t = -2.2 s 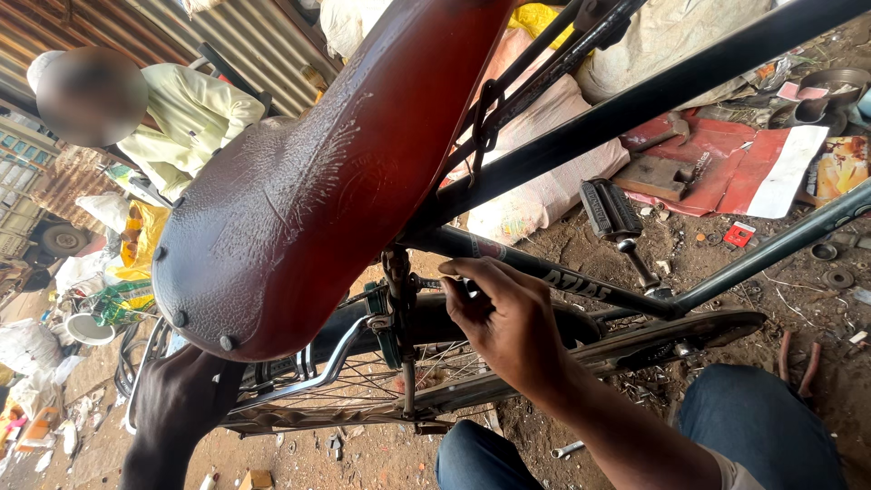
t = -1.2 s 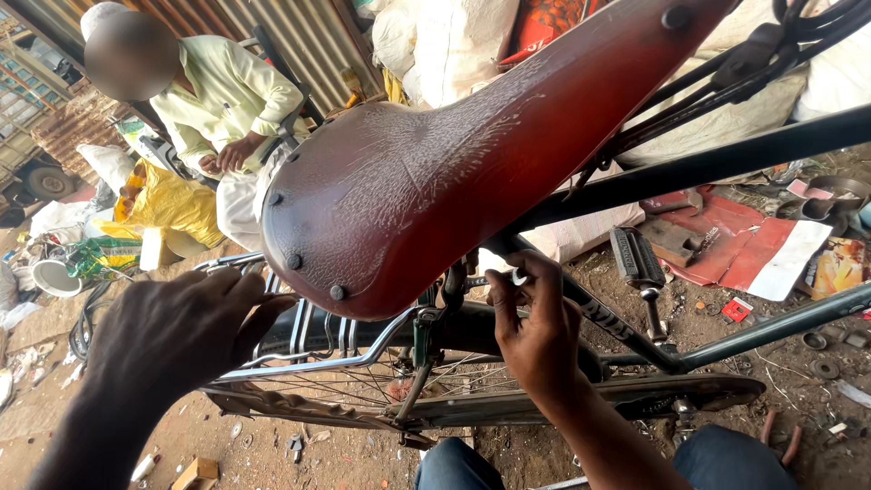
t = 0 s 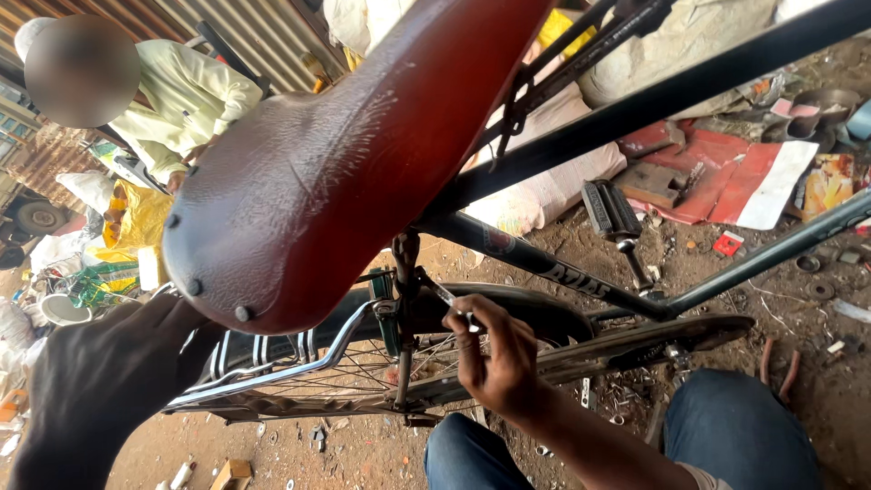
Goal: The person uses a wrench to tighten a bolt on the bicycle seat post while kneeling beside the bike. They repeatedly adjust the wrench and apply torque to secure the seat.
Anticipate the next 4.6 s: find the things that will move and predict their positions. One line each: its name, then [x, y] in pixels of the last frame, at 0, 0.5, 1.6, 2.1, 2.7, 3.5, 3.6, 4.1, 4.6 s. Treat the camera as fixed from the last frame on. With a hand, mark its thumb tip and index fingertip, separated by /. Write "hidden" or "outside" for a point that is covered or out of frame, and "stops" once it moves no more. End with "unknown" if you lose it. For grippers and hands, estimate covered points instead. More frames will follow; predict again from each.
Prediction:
small steel open-ended wrench: [450, 301] [433, 326] [454, 290] [447, 270] [450, 275] [453, 268] [453, 268] [437, 320] [480, 334]
left hand: [218, 327]/[206, 306] [218, 337]/[210, 313] [220, 331]/[217, 313] [225, 334]/[221, 310] [218, 332]/[217, 316] [222, 329]/[212, 315] [225, 326]/[209, 312] [225, 333]/[213, 316] [232, 334]/[225, 322]
right hand: [455, 318]/[459, 304] [414, 355]/[418, 343] [455, 308]/[454, 302] [448, 281]/[445, 287] [449, 279]/[438, 275] [447, 266]/[440, 258] [442, 267]/[437, 260] [430, 334]/[424, 320] [477, 339]/[470, 331]

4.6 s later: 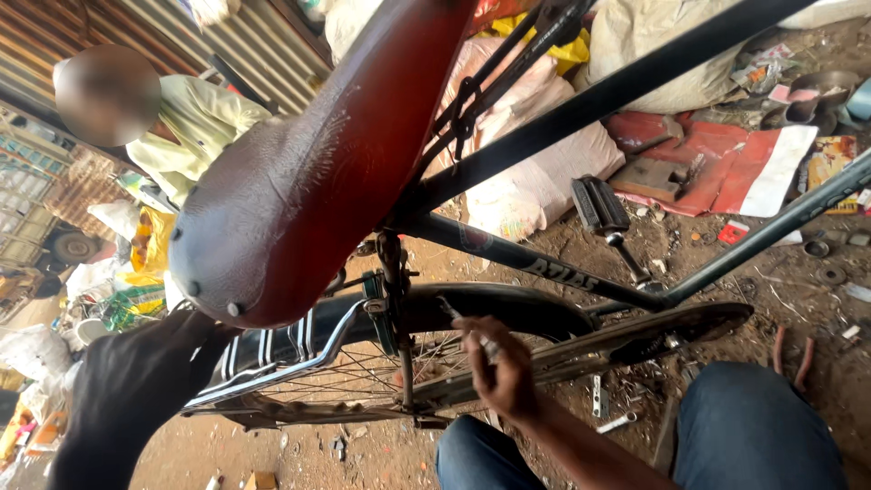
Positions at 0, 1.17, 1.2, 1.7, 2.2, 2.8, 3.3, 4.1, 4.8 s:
small steel open-ended wrench: [467, 327] [436, 268] [437, 268] [438, 286] [436, 266] [440, 274] [438, 273] [459, 336] [426, 267]
right hand: [465, 332]/[456, 324] [430, 269]/[425, 270] [431, 269]/[426, 270] [432, 290]/[425, 281] [429, 268]/[424, 269] [435, 278]/[426, 271] [433, 278]/[426, 275] [435, 361]/[444, 338] [424, 272]/[418, 279]

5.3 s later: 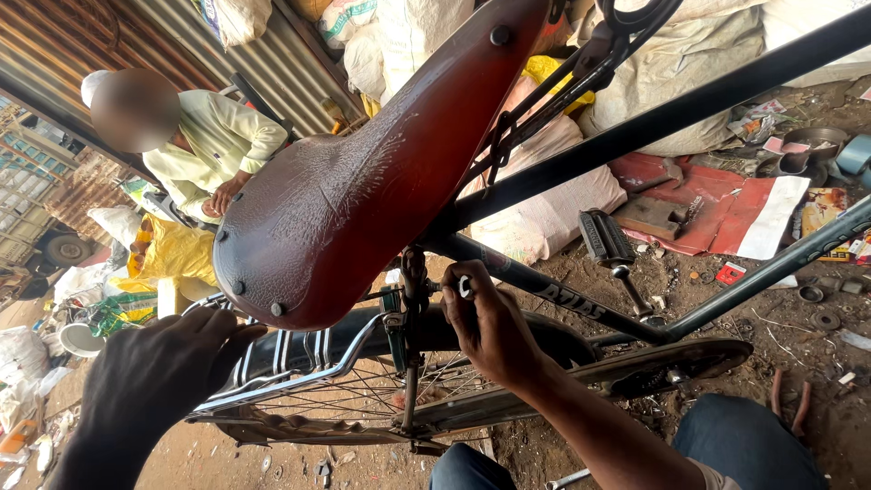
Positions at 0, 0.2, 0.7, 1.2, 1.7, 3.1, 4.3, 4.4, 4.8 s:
small steel open-ended wrench: [452, 286] [449, 282] [448, 324] [432, 331] [482, 315] [458, 301] [457, 323] [453, 320] [454, 296]
left hand: [251, 340]/[243, 321] [251, 337]/[239, 321] [249, 335]/[233, 320] [250, 339]/[237, 324] [257, 341]/[245, 324] [253, 338]/[234, 326] [264, 347]/[253, 340] [265, 350]/[255, 341] [264, 347]/[262, 338]
right hand: [443, 297]/[445, 291] [440, 288]/[441, 288] [443, 337]/[439, 327] [420, 381]/[425, 349] [491, 337]/[478, 314] [455, 312]/[458, 299] [464, 341]/[459, 324] [469, 330]/[455, 322] [470, 310]/[470, 304]

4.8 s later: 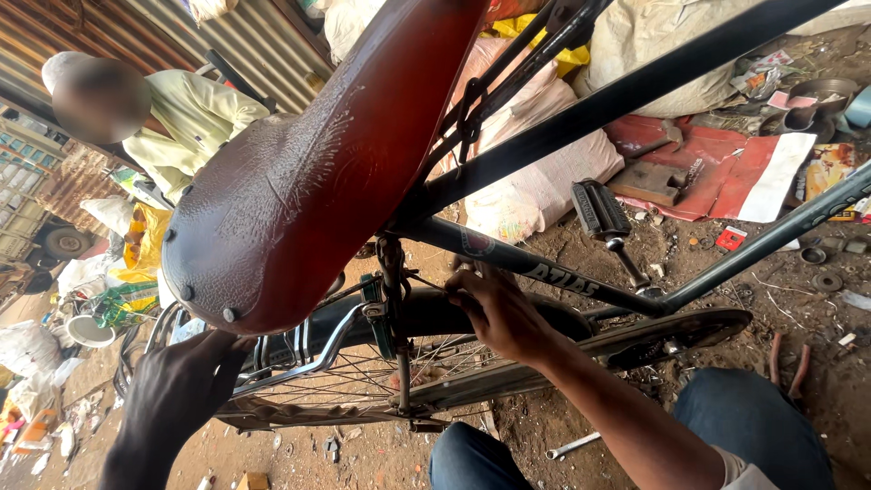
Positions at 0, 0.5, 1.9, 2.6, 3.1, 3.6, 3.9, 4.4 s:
small steel open-ended wrench: [435, 286] [432, 284] [418, 264] [453, 269] [488, 324] [494, 306] [475, 290] [444, 273]
long screwdriver: hidden hidden [250, 336] [246, 338] [205, 333] [208, 304] [201, 303] hidden
left hand: [243, 349]/[241, 340] [251, 351]/[246, 339] [246, 350]/[225, 360] [251, 352]/[228, 347] [209, 345]/[185, 335] [226, 292]/[173, 315] [205, 275]/[176, 318] [252, 261]/[205, 289]
right hand: [453, 299]/[452, 293] [450, 296]/[442, 290] [407, 236]/[391, 234] [462, 279]/[454, 296] [500, 320]/[492, 311] [503, 290]/[504, 265] [486, 297]/[489, 277] [453, 283]/[458, 272]

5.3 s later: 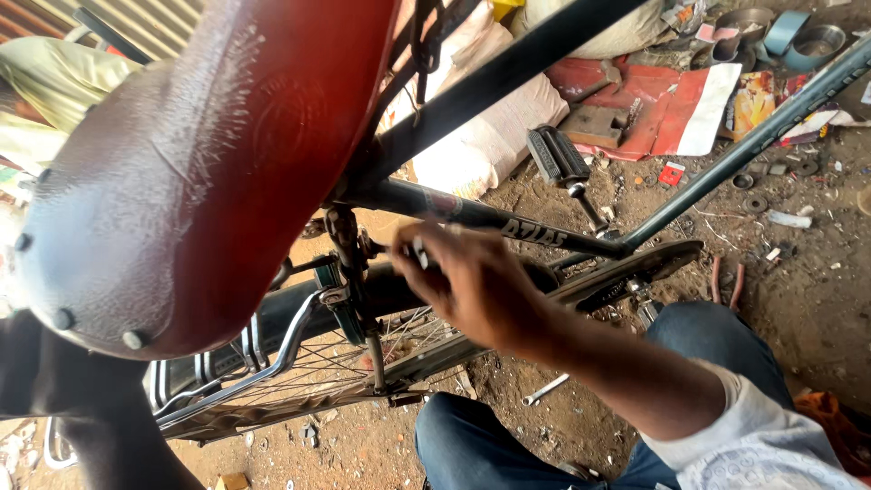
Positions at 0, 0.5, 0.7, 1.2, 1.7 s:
small steel open-ended wrench: [399, 252] [374, 293] [388, 289] [435, 269] [385, 236]
left hand: [163, 268]/[109, 305] [166, 269]/[108, 303] [166, 269]/[107, 301] [164, 284]/[104, 313] [165, 294]/[105, 325]
right hand: [397, 265]/[398, 256] [368, 346]/[369, 327] [401, 336]/[391, 318] [432, 292]/[431, 279] [386, 243]/[384, 241]

